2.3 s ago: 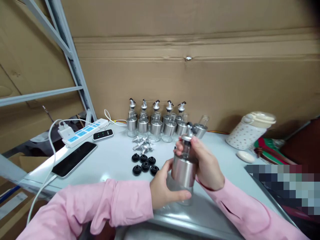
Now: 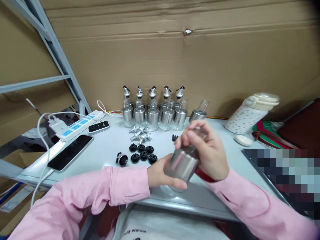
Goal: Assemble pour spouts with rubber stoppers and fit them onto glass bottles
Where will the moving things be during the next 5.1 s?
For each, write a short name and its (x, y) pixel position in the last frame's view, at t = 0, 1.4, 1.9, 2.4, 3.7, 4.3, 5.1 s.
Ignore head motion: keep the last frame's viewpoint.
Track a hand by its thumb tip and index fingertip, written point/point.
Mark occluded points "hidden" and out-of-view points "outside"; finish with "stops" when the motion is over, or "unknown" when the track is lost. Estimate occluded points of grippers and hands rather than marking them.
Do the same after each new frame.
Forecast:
glass bottle with steel sleeve: (183, 163) (191, 109) stops
silver pour spout: (119, 159) (119, 159) (119, 159) (156, 142) (165, 160) (165, 160) (167, 174)
black rubber stopper: (123, 161) (123, 161) (124, 160) (157, 152) (162, 163) hidden hidden
black spout lever: (118, 159) (118, 159) (117, 159) (155, 136) (171, 153) (172, 152) (173, 168)
left hand: (189, 188)/(186, 162) (184, 180)/(184, 179) unknown
right hand: (187, 132)/(192, 131) (192, 118)/(202, 105) (125, 165)/(123, 155) (159, 153)/(158, 148) (167, 158)/(168, 151) (174, 157)/(167, 158) (167, 166)/(176, 168)

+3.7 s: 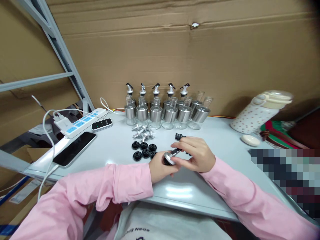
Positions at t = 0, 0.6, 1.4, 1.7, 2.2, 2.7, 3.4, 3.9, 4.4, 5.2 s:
silver pour spout: (169, 158) (169, 159) (171, 172) (176, 180) (173, 169) (172, 168) (172, 167) (172, 167) (172, 167) (172, 162)
black rubber stopper: (166, 161) hidden hidden hidden hidden hidden hidden hidden hidden (173, 176)
black spout lever: (175, 151) (176, 150) (177, 166) (187, 152) (195, 139) (193, 140) (187, 140) hidden hidden (188, 139)
small black spout cap: hidden hidden hidden (184, 170) (179, 161) (178, 159) (178, 159) (179, 159) (179, 159) (184, 147)
left hand: (181, 166)/(175, 166) (183, 159)/(177, 168) (187, 187)/(171, 183) (189, 193)/(178, 190) (189, 182)/(178, 184) (187, 178)/(179, 182) (187, 179)/(179, 182) (188, 179)/(179, 182) (188, 178)/(179, 181) (180, 162)/(181, 180)
right hand: (171, 157)/(172, 149) (179, 156)/(171, 156) (171, 164)/(179, 166) (182, 144)/(186, 156) (193, 134)/(196, 141) (195, 139)/(191, 140) (191, 140)/(186, 139) (181, 140)/(182, 140) (178, 139)/(176, 138) (174, 151)/(178, 158)

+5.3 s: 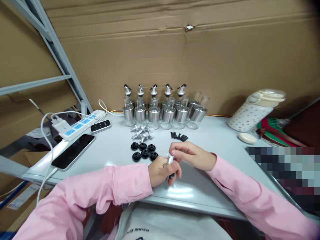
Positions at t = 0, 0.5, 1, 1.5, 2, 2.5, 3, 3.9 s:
silver pour spout: (170, 161) (171, 162) (172, 163) (171, 162) (168, 154) (168, 152) (170, 155) (130, 129)
black rubber stopper: (171, 175) (172, 175) (173, 176) (173, 176) (173, 155) (174, 155) (176, 156) (172, 153)
small black spout cap: (183, 145) (186, 139) (189, 145) (184, 149) hidden hidden hidden hidden
left hand: (177, 160)/(179, 179) (183, 167)/(180, 178) (184, 167)/(180, 179) (182, 164)/(180, 179) (165, 147)/(173, 151) (172, 150)/(175, 146) (173, 150)/(157, 153) (126, 127)/(125, 131)
right hand: (171, 152)/(174, 160) (187, 138)/(186, 140) (188, 144)/(191, 148) (184, 147)/(188, 152) (173, 153)/(180, 154) (172, 152)/(168, 154) (173, 151)/(180, 164) (180, 154)/(170, 149)

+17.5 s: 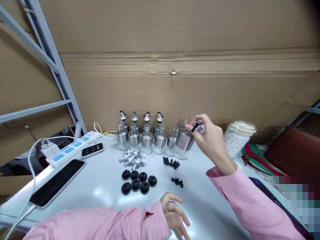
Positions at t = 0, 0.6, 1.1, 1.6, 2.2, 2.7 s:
glass bottle with steel sleeve: (185, 140) (170, 131) stops
silver pour spout with stopper: (198, 127) (177, 133) (177, 160) (168, 197) (170, 213) (169, 214)
black spout lever: (195, 127) (175, 133) (183, 160) (170, 198) (176, 179) (180, 168)
left hand: (181, 221)/(178, 205) (179, 212)/(180, 207) (174, 205)/(177, 202) (181, 215)/(172, 193) (181, 229)/(178, 233) (182, 231)/outside
right hand: (187, 126)/(193, 124) (174, 132)/(174, 128) (170, 160)/(174, 157) (158, 205)/(166, 193) (170, 199)/(175, 200) (178, 161)/(186, 171)

